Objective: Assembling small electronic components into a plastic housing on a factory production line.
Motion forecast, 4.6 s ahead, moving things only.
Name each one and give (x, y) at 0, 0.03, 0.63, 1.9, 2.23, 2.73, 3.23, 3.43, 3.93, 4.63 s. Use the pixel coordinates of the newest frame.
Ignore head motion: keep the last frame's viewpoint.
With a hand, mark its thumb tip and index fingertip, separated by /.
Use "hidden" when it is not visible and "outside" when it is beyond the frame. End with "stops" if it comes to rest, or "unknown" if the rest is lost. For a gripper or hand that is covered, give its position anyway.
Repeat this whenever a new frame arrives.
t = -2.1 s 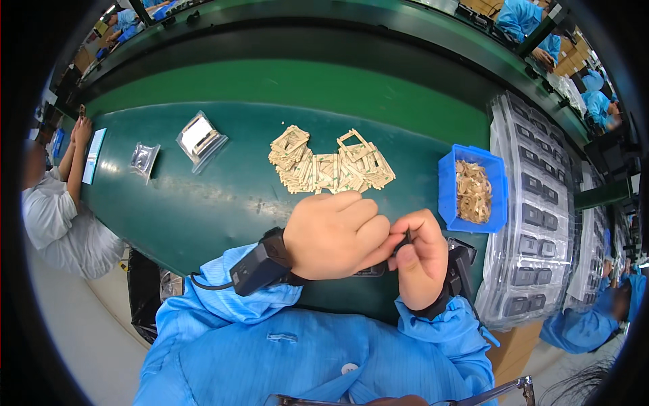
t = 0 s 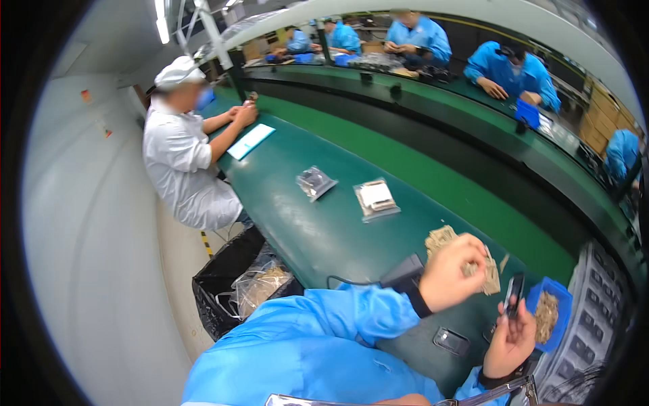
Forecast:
black plastic housing: (514, 294) (520, 292) (496, 308) (485, 320) (469, 330) (557, 363) (612, 340) hidden hidden hidden
black plastic housing: (451, 341) (451, 341) (451, 341) (451, 341) (451, 341) (451, 341) (451, 341) (455, 335) (491, 310) (494, 296)
left hand: (483, 275)/(481, 271) (482, 275)/(480, 272) (484, 292)/(494, 279) (481, 313)/(476, 311) (485, 315)/(464, 315) (480, 323)/(469, 322) (484, 307)/(475, 306) (462, 332)/(461, 320) (485, 325)/(504, 297) (490, 293)/(492, 287)
right hand: (502, 322)/(516, 304) (510, 320)/(524, 302) (508, 306)/(506, 298) (521, 308)/(499, 308) (493, 309)/(486, 305) (554, 381)/(556, 374) (611, 342)/(610, 339) (619, 322)/(619, 317) (510, 305)/(505, 302) (490, 322)/(500, 313)

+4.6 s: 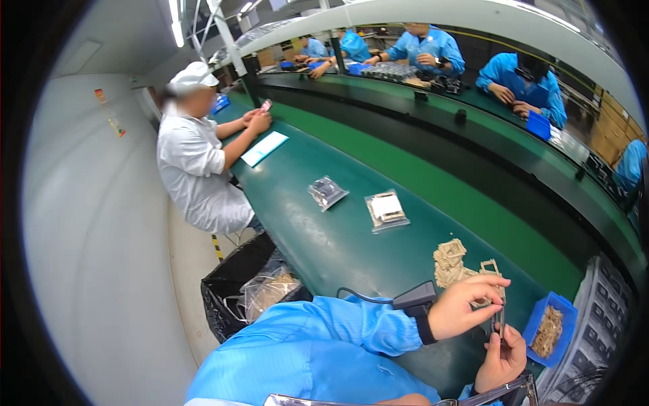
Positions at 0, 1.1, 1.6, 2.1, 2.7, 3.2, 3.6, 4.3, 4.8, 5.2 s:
black plastic housing: (499, 313) (517, 323) (493, 329) (491, 340) (491, 325) (496, 331) (500, 314) (499, 312) (518, 318) (500, 325)
left hand: (495, 309)/(498, 303) (477, 319)/(481, 316) (494, 333)/(503, 323) (491, 336)/(501, 330) (498, 313)/(486, 309) (502, 317)/(506, 310) (492, 319)/(496, 310) (487, 320)/(489, 316) (465, 328)/(469, 325) (492, 327)/(502, 318)
right hand: (494, 338)/(504, 330) (532, 324)/(529, 318) (507, 332)/(506, 333) (516, 333)/(510, 336) (491, 327)/(512, 302) (513, 322)/(515, 313) (495, 330)/(508, 308) (488, 335)/(497, 326) (524, 327)/(531, 315) (505, 333)/(507, 327)

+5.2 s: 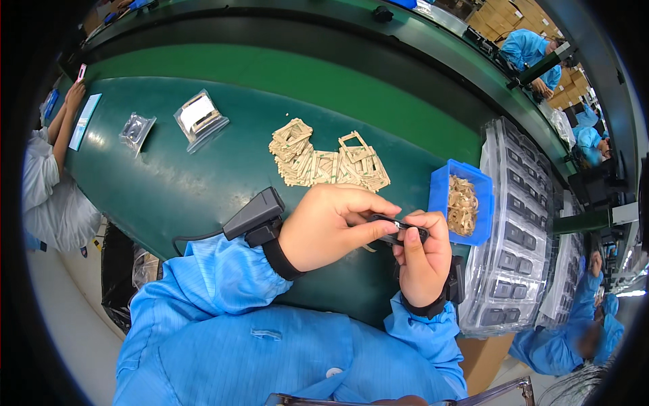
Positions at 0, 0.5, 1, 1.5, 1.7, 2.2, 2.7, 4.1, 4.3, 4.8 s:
black plastic housing: (398, 225) (409, 236) (389, 238) (393, 243) (518, 285) (538, 238) hidden hidden hidden hidden
black plastic housing: (408, 266) (408, 266) (408, 266) (408, 266) (408, 266) (408, 266) (413, 264) (418, 218) (408, 221) (402, 214)
left hand: (386, 228)/(396, 212) (384, 231)/(396, 219) (376, 227)/(368, 229) (377, 236)/(359, 240) (378, 255)/(374, 251) (383, 244)/(374, 242) (386, 242)/(373, 241) (374, 205)/(373, 196) stops
right hand: (408, 229)/(407, 220) (417, 233)/(412, 230) (432, 219)/(400, 214) (398, 256)/(424, 230) (520, 288)/(542, 289) (543, 241)/(549, 250) (408, 256)/(417, 235) (397, 231)/(400, 208) (383, 241)/(395, 209) (387, 241)/(404, 200)

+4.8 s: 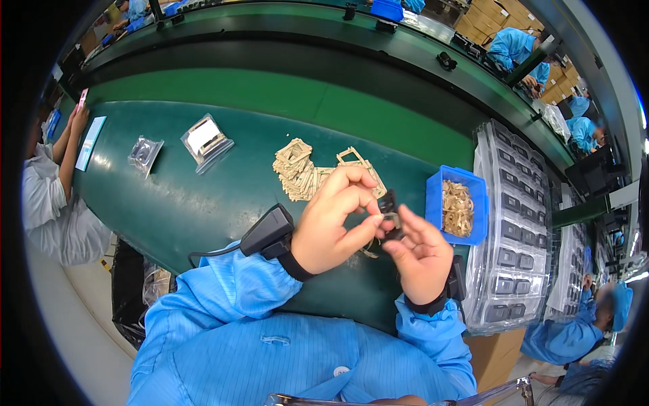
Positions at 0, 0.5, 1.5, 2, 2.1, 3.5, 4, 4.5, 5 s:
black plastic housing: (390, 215) (407, 226) (391, 243) (394, 242) (394, 242) (382, 218) (392, 212) (395, 214) (397, 212)
left hand: (372, 213)/(371, 209) (357, 227)/(363, 219) (377, 235)/(388, 225) (373, 232)/(390, 228) (376, 233)/(391, 229) (371, 211)/(373, 202) (376, 233)/(382, 223) (348, 192)/(350, 184) (370, 236)/(379, 229)
right hand: (387, 246)/(400, 207) (422, 222)/(420, 216) (424, 228)/(404, 227) (425, 222)/(411, 225) (422, 223)/(409, 225) (386, 247)/(393, 209) (383, 241)/(394, 224) (393, 243)/(406, 222) (401, 237)/(411, 213)

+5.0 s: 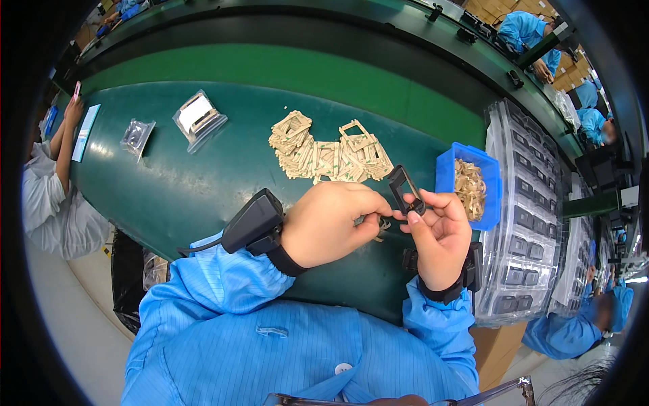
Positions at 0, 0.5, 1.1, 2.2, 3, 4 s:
black plastic housing: (406, 192) (387, 192) (387, 194) (413, 208) (405, 225) (548, 260)
left hand: (374, 218)/(384, 210) (386, 212)/(390, 201) (387, 217)/(389, 208) (378, 200)/(389, 175) (384, 215)/(394, 211) (390, 226)/(387, 235)
right hand: (408, 219)/(420, 194) (390, 226)/(399, 202) (390, 230)/(398, 212) (425, 210)/(423, 194) (433, 206)/(419, 200) (548, 275)/(549, 269)

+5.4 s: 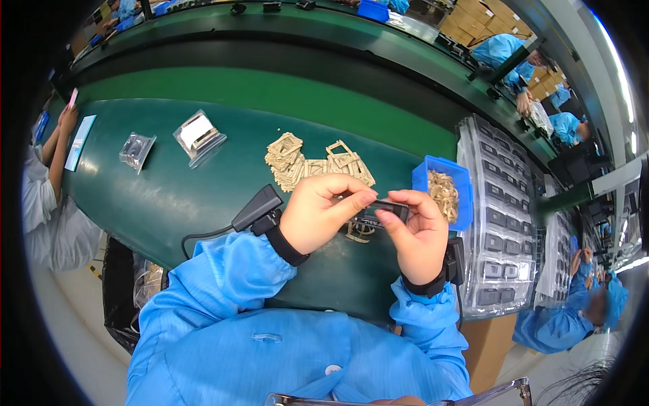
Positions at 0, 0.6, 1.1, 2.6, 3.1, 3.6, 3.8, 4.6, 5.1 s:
black plastic housing: (381, 213) (376, 211) (374, 210) (384, 222) (381, 232) (375, 215) (367, 215) (367, 207) (372, 201)
left hand: (368, 199)/(371, 196) (363, 201)/(361, 188) (361, 202)/(360, 191) (378, 219)/(388, 205) (367, 223)/(372, 214) (369, 210)/(355, 212) (368, 199)/(366, 194) (365, 213)/(370, 200) (362, 219)/(366, 212)
right hand: (379, 220)/(390, 195) (387, 225)/(389, 209) (372, 235)/(377, 218) (404, 220)/(389, 214) (418, 214)/(398, 211) (370, 224)/(380, 196) (375, 219)/(379, 198) (372, 231)/(380, 201) (372, 230)/(376, 210)

